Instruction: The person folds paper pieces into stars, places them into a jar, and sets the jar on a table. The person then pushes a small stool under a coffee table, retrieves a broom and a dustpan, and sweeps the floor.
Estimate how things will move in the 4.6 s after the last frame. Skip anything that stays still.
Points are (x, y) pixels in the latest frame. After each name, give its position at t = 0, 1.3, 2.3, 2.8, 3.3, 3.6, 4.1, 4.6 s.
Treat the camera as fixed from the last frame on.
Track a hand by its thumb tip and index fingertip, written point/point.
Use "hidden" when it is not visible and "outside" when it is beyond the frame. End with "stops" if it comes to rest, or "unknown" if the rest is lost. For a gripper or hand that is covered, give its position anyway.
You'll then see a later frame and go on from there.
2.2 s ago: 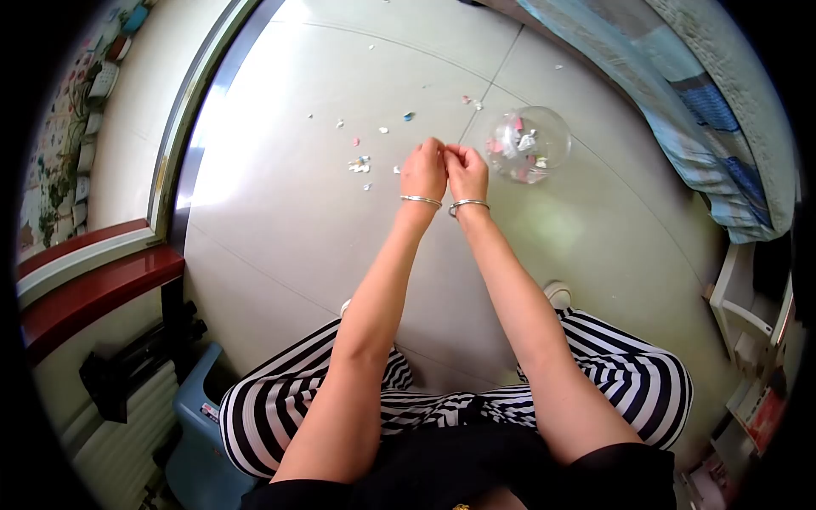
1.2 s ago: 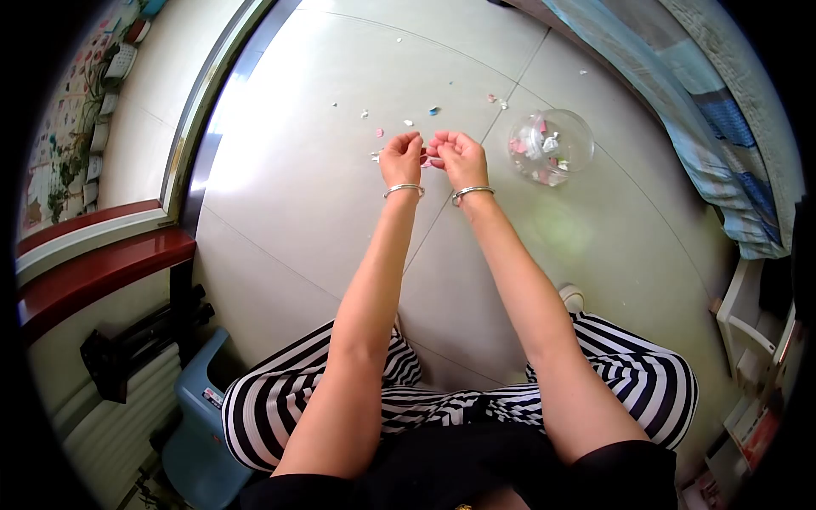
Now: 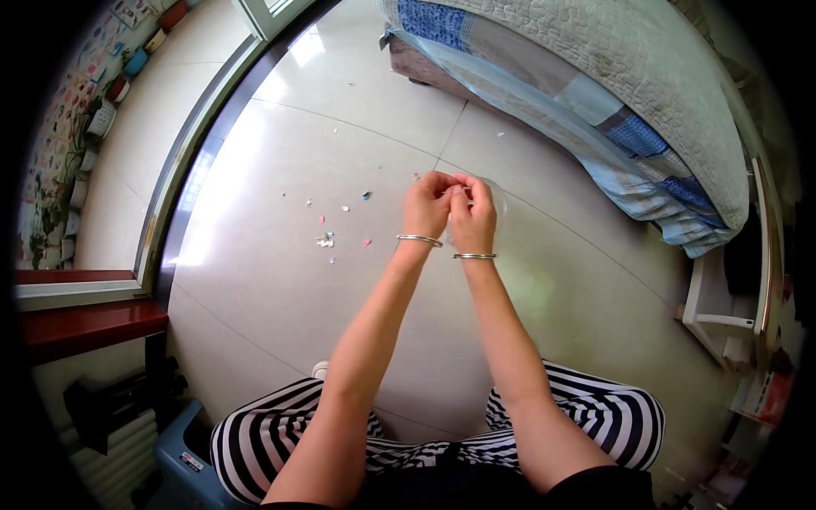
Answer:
left hand: (455, 185)/(455, 184) (367, 244)/(365, 241) (345, 226)/(343, 230) (332, 261)/(329, 261) (438, 186)/(436, 182) (457, 205)/(455, 202) (326, 230)/(324, 227) (323, 243)/(321, 241)
right hand: (457, 188)/(457, 180) (372, 241)/(373, 234) (359, 230)/(358, 224) (346, 258)/(343, 247) (443, 178)/(440, 178) (467, 200)/(469, 196) (341, 234)/(340, 231) (337, 251)/(333, 240)

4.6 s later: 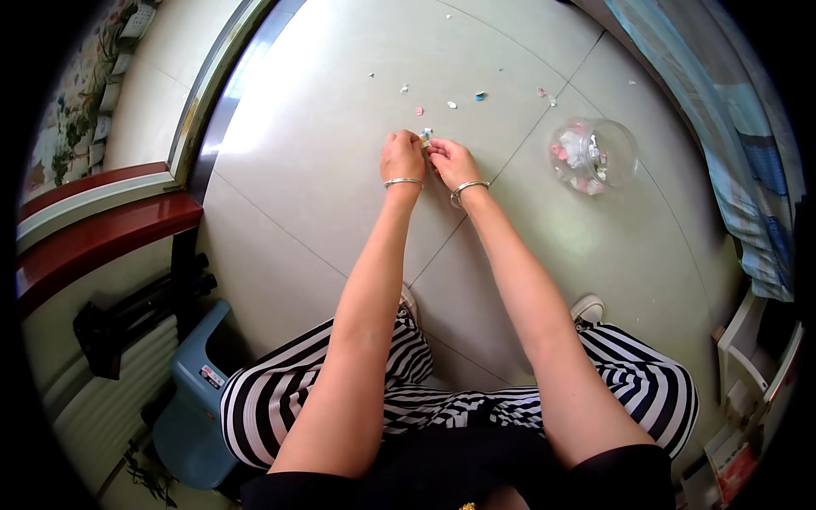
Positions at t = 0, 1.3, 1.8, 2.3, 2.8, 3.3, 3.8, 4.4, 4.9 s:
left hand: (416, 141)/(413, 139) (432, 124)/(428, 115) (440, 134)/(436, 133) (620, 127)/(621, 121) (529, 101)/(524, 95) (478, 92)/(474, 90) (556, 87)/(555, 87) (600, 126)/(594, 119) (451, 104)/(447, 97)
right hand: (433, 154)/(428, 141) (459, 138)/(455, 122) (448, 140)/(446, 133) (627, 126)/(624, 129) (543, 110)/(541, 104) (494, 101)/(490, 90) (562, 93)/(550, 82) (615, 122)/(616, 116) (470, 120)/(470, 98)

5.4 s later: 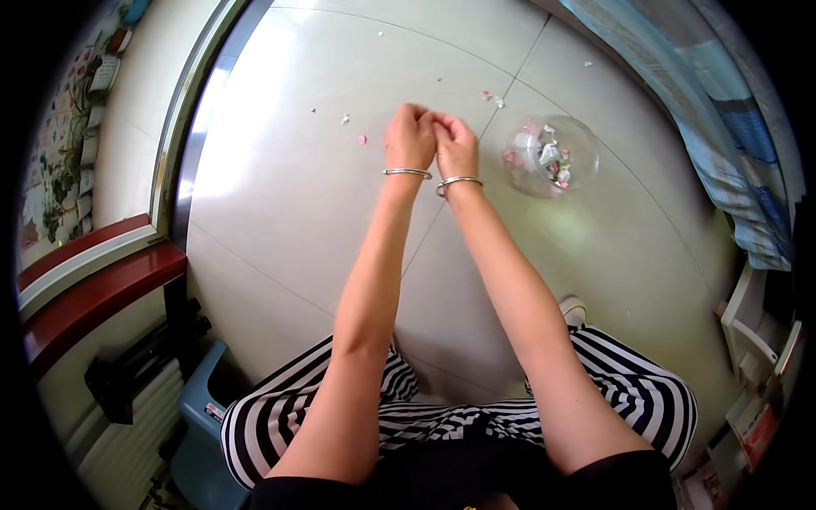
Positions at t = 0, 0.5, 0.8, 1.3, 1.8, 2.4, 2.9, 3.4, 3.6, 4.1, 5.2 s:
left hand: (426, 116)/(422, 119) (567, 149)/(562, 140) (495, 117)/(488, 109) (363, 141)/(356, 138) (406, 120)/(406, 119) (537, 135)/(537, 128) (341, 112)/(337, 112) (374, 108)/(373, 108) (477, 79)/(474, 79) (550, 124)/(548, 116) (469, 111)/(468, 108)
right hand: (435, 126)/(431, 119) (580, 145)/(579, 127) (495, 118)/(487, 104) (378, 142)/(381, 128) (416, 115)/(412, 115) (540, 127)/(545, 113) (358, 110)/(364, 100) (378, 103)/(373, 109) (487, 86)/(473, 75) (567, 118)/(570, 96) (469, 109)/(475, 101)

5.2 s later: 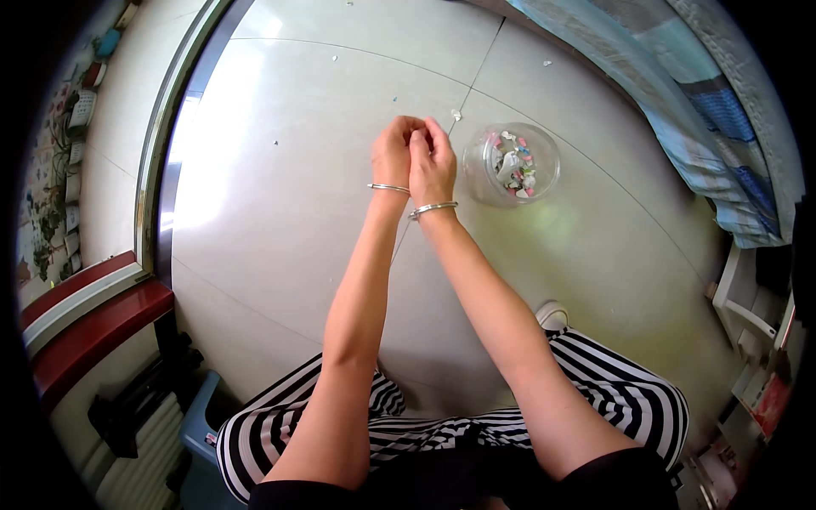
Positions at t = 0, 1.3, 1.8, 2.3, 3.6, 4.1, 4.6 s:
left hand: (420, 132)/(419, 129) (454, 121)/(452, 119) (465, 113)/(460, 109) (522, 157)/(523, 146) (552, 69)/(546, 58) (557, 84)/(550, 79) (556, 109)/(557, 104)
right hand: (417, 133)/(425, 121) (449, 119)/(452, 114) (431, 152)/(469, 115) (589, 166)/(595, 149) (551, 68)/(549, 58) (562, 79)/(557, 78) (572, 102)/(575, 100)

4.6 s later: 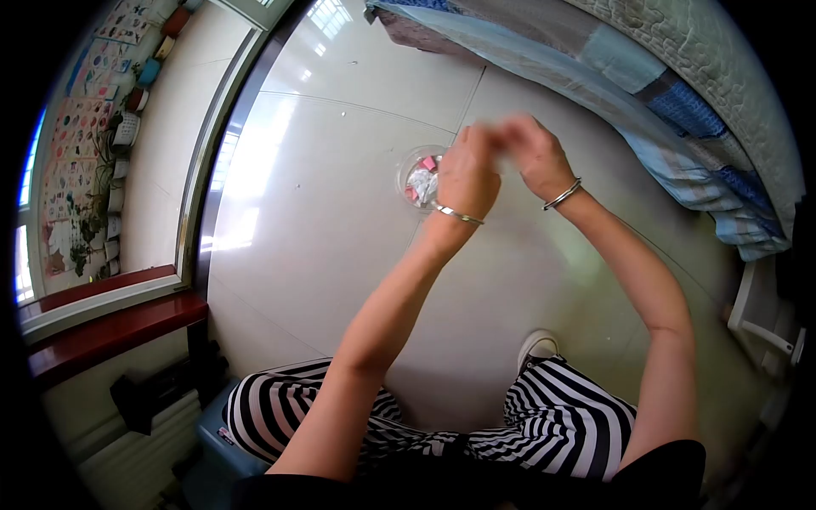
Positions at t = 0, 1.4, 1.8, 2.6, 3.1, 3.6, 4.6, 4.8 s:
clear plastic jar: (425, 178) (425, 178) (429, 182) (431, 177) (404, 242) hidden hidden hidden
left hand: (490, 146)/(490, 142) (391, 180)/(382, 164) (404, 178)/(394, 159) (409, 191)/(392, 155) (347, 266)/(335, 202) unknown
right hand: (503, 138)/(505, 135) (419, 156)/(414, 144) (441, 158)/(437, 146) (461, 166)/(448, 138) (443, 236)/(432, 178) unknown

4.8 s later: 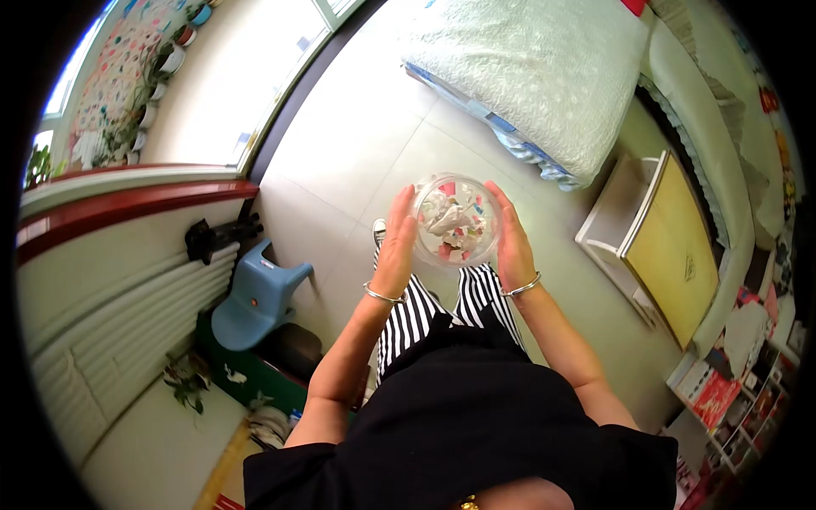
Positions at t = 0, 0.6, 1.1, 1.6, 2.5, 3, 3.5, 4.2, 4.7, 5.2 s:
clear plastic jar: (455, 221) (520, 311) (562, 357) (638, 385) (631, 431) (631, 453) (640, 458) (644, 468) (651, 466) (647, 471)
left hand: (406, 215)/(415, 189) (488, 331)/(477, 302) (538, 369)/(536, 339) (630, 387)/(631, 363) (646, 426)/(644, 414) (642, 448)/(641, 440) (651, 455)/(648, 448) (653, 464)/(653, 459) (658, 463)/(657, 460) (653, 470)/(651, 468)
right hand: (508, 208)/(487, 187) (561, 289)/(536, 271) (601, 349)/(586, 326) (659, 386)/(654, 367) (625, 446)/(628, 435) unknown

